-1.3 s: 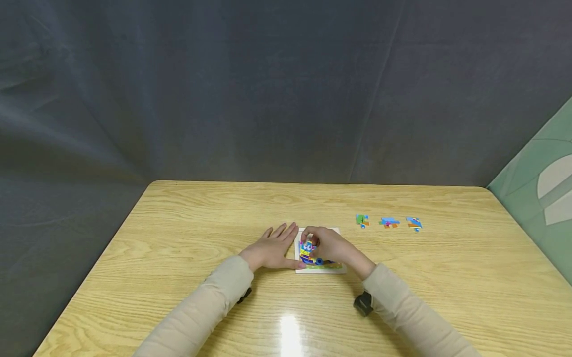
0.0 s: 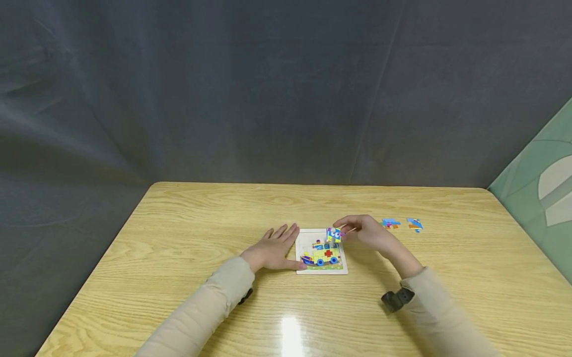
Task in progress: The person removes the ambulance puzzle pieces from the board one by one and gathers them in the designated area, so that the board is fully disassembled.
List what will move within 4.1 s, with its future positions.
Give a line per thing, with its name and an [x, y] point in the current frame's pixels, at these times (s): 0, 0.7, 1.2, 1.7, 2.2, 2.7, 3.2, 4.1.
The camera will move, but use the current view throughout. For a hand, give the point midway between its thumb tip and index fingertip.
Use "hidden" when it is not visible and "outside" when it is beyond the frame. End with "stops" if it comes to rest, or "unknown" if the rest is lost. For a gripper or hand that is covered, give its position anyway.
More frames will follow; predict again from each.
blue and white ambulance windshield puzzle piece: [333, 235] [357, 238] [366, 239] stops
right hand: [345, 233] [369, 236] [377, 237] [381, 238] [381, 236] [360, 231] [331, 247] [326, 250]

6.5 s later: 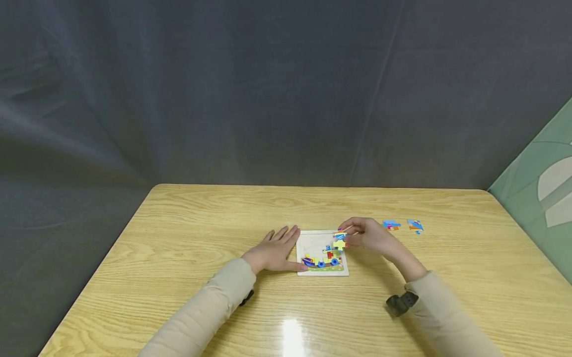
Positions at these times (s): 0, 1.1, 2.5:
yellow puzzle piece with blue window and red tab: [340, 241] [387, 229] hidden
right hand: [347, 235] [396, 225] unknown

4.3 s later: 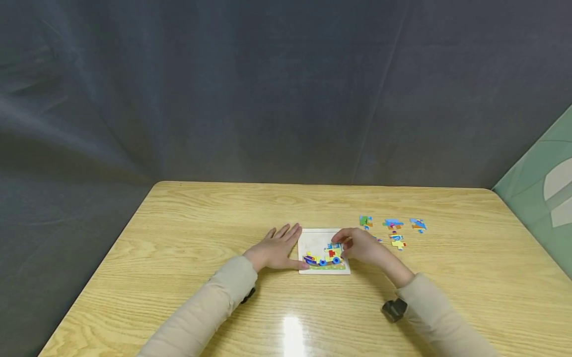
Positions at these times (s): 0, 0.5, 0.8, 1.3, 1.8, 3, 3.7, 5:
puzzle piece with red cross and blue windows: [335, 250] [335, 249] [334, 248] [334, 248] [333, 248] [357, 236] [389, 226] [423, 238]
right hand: [343, 252] [341, 252] [341, 251] [341, 248] [342, 246] [368, 234] [400, 224] [434, 239]

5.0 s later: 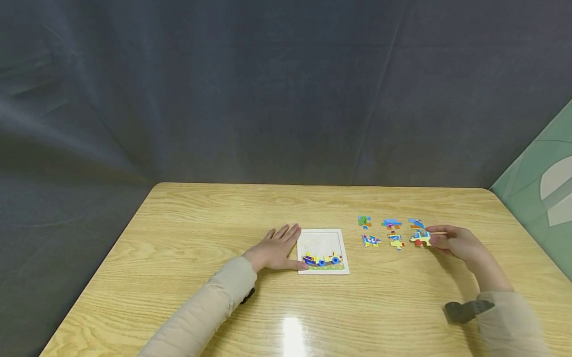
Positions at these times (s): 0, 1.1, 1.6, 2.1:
right hand: [432, 239] [436, 240] [438, 239] [420, 230]

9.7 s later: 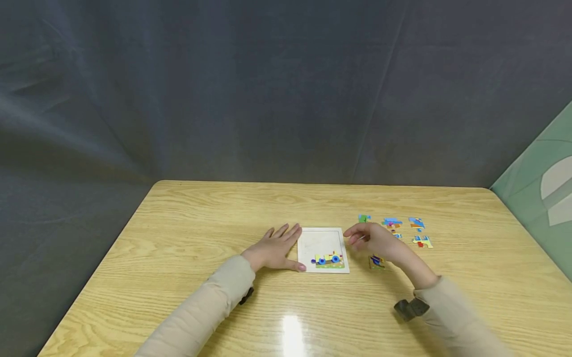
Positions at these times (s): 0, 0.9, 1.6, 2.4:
right hand: [355, 244] [334, 261] stops

